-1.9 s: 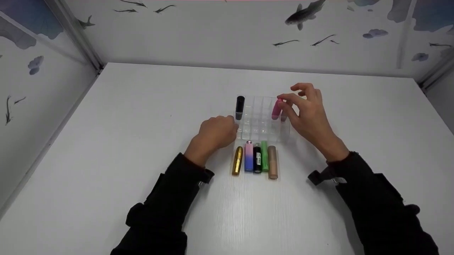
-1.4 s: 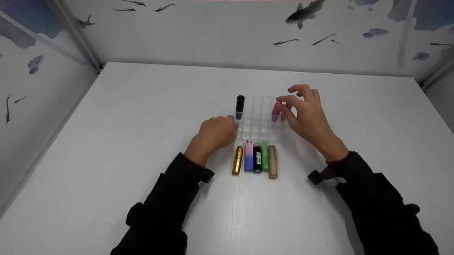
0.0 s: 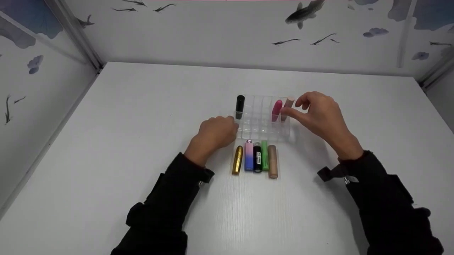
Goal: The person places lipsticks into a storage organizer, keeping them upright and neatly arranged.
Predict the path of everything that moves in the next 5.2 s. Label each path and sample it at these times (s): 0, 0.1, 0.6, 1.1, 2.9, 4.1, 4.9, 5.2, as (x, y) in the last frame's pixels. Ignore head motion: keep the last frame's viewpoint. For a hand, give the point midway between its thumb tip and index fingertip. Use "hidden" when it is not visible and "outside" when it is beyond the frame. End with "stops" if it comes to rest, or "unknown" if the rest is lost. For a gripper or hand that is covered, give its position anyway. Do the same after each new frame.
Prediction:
gold bullet-shaped lipstick: (237, 160) (237, 160) (237, 160) (237, 160) (234, 163) (255, 141) (264, 119) (264, 116)
left hand: (236, 129) (236, 129) (236, 130) (236, 130) (238, 153) (260, 132) (262, 110) (264, 110)
right hand: (292, 113) (292, 121) (289, 137) (291, 139) (291, 139) (289, 134) (270, 137) (271, 136)

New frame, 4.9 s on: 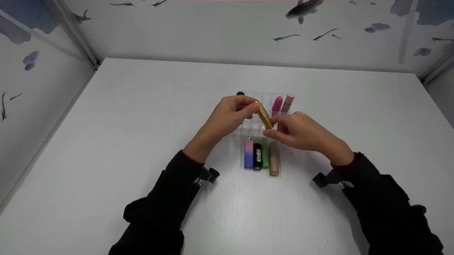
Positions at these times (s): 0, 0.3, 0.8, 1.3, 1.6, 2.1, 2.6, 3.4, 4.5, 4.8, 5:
gold bullet-shaped lipstick: (264, 115) (264, 113) (263, 116) (262, 117) (261, 116) (261, 117) (260, 118) (259, 115) (253, 102) (252, 98) (251, 98)
left hand: (262, 107) (263, 107) (264, 109) (265, 109) (265, 108) (266, 108) (266, 108) (264, 105) (261, 98) (259, 95) (258, 94)
right hand: (270, 134) (271, 134) (270, 137) (268, 140) (269, 140) (268, 142) (267, 143) (282, 133) (288, 136) stops

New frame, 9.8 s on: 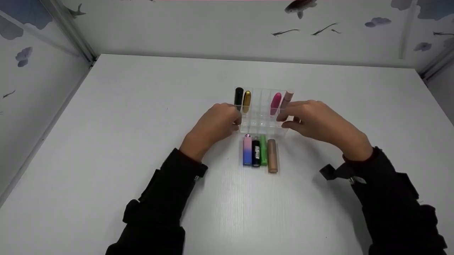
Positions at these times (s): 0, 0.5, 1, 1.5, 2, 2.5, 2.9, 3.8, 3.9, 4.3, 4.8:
tan lipstick tube: (272, 156) (272, 156) (273, 157) (273, 159) (273, 159) (274, 154) (271, 150) (265, 116) (266, 115) (264, 110) (263, 106)
left hand: (241, 126) (241, 126) (241, 127) (241, 127) (241, 127) (241, 127) (242, 127) (253, 126) (256, 126) (255, 118) (253, 112)
right hand: (284, 128) (276, 148) (276, 151) (277, 152) (278, 153) (280, 148) (279, 142) (279, 116) (279, 115) (279, 112) (279, 109)

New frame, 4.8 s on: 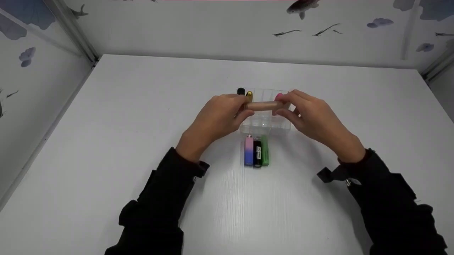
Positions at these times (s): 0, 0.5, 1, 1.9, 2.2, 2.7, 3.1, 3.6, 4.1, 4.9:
tan lipstick tube: (264, 106) (265, 109) (268, 114) (275, 117) (275, 118) (275, 119) (274, 118) (277, 106) (274, 93) (270, 99)
left hand: (254, 112) (254, 120) (259, 130) (272, 140) (274, 142) (274, 142) (273, 141) (267, 131) (244, 124) (237, 125)
right hand: (280, 110) (280, 107) (279, 107) (278, 108) (276, 108) (275, 109) (276, 107) (282, 94) (278, 89) (275, 94)

